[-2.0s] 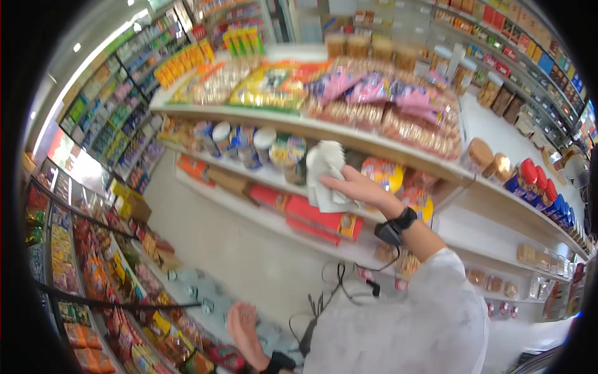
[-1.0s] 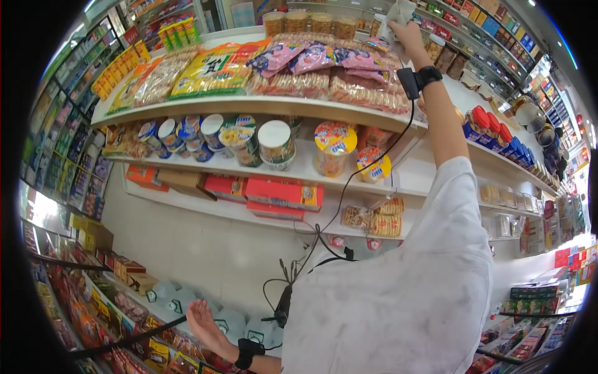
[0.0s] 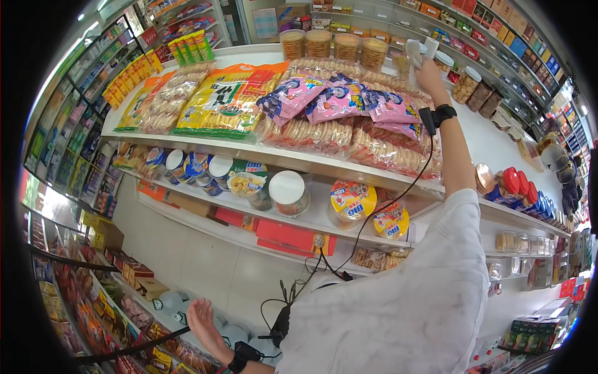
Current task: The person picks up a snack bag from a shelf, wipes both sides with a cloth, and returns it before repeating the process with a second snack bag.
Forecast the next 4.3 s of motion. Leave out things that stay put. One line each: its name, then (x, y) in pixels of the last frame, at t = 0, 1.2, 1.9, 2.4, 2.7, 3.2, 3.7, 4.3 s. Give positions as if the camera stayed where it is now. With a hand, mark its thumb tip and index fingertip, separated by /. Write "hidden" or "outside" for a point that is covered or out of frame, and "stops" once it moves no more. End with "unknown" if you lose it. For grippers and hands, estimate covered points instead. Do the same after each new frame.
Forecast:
white cloth: (419, 54) outside outside outside outside outside outside outside
left hand: (190, 309)/(195, 302) outside outside outside outside outside outside outside
right hand: (417, 68)/(419, 63) outside/(202, 370) (219, 366)/(212, 362) outside outside outside outside outside

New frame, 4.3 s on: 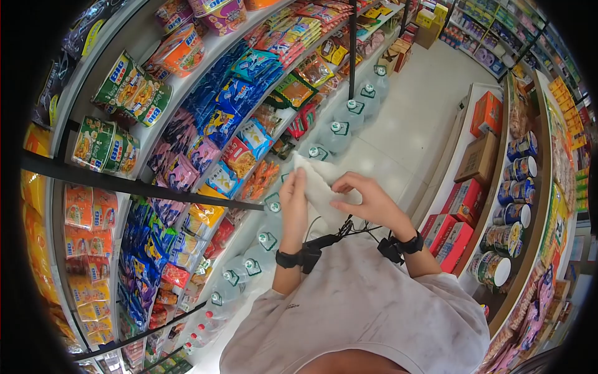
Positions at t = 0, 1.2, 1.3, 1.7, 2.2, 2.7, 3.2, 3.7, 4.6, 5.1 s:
white cloth: (320, 190) (336, 199) (338, 199) (338, 195) (339, 189) (329, 183) (254, 212) (241, 201) (281, 90) (289, 92)
left hand: (300, 172)/(310, 169) (329, 197)/(337, 188) (330, 201)/(338, 189) (324, 193)/(327, 178) (327, 190)/(326, 179) (282, 179)/(285, 172) (239, 205)/(253, 193) (232, 211)/(238, 196) (167, 135)/(170, 134) (161, 131)/(163, 129)
right hand: (337, 201)/(338, 192) (341, 187)/(341, 169) (341, 193)/(339, 180) (342, 195)/(347, 188) (351, 182)/(358, 176) (338, 175)/(335, 176) (261, 236)/(257, 229) (246, 198)/(250, 189) (287, 86)/(283, 85) (295, 87)/(292, 87)

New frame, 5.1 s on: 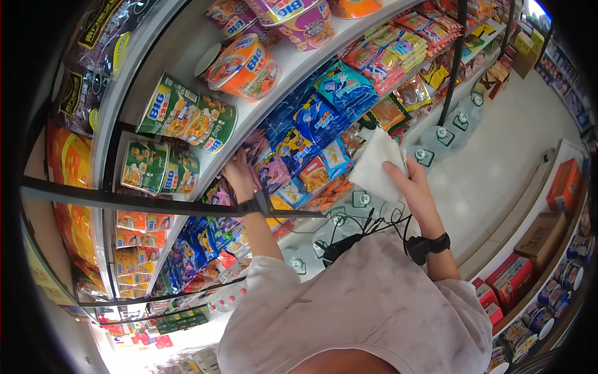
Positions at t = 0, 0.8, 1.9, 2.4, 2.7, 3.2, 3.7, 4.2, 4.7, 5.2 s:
white cloth: (378, 165) (290, 242) (339, 287) (450, 263) (472, 273) (389, 296) (383, 268) (380, 290) (379, 304) (434, 307)
pink snack bag: (250, 150) (272, 244) (372, 258) (420, 271) (434, 262) (377, 238) (355, 250) (367, 295) (393, 260) (462, 254)
left hand: (224, 153)/(228, 149) (244, 265)/(249, 246) (373, 270)/(370, 247) (412, 260)/(434, 248) (422, 257)/(448, 243) (340, 237)/(368, 225) (319, 237)/(327, 219) (353, 286)/(392, 278) (371, 261)/(392, 255) (402, 281)/(390, 240)
right hand: (388, 164)/(385, 155) (281, 254)/(284, 244) (336, 289)/(334, 270) (443, 278)/(460, 250) (465, 283)/(476, 257) (387, 311)/(384, 296) (364, 277)/(371, 262) (359, 303)/(364, 288) (367, 316)/(370, 302) (450, 303)/(457, 289)

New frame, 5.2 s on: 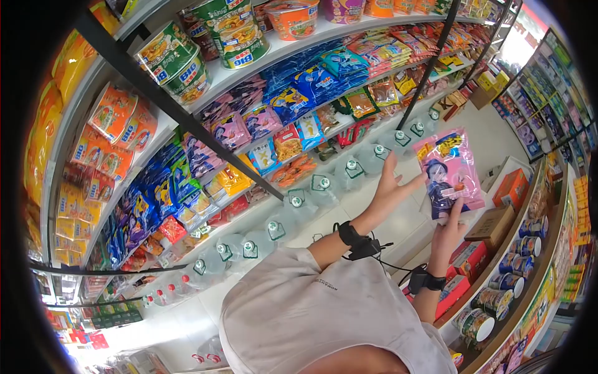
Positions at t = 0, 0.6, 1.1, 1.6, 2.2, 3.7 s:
white cloth: (439, 214) (463, 243) (469, 270) (460, 305) (475, 343) (423, 194)
pink snack bag: (448, 173) (456, 199) (473, 226) (483, 270) (495, 342) hidden
left hand: (419, 173)/(399, 150) (445, 190)/(449, 192) (461, 193)/(471, 194) (482, 240)/(485, 236) (467, 223)/(465, 222) (221, 105)/(228, 105)
right hand: (455, 201)/(454, 194) (467, 231)/(468, 222) (474, 257)/(469, 251) (474, 298)/(473, 288) (489, 351)/(489, 348) (430, 188)/(435, 182)

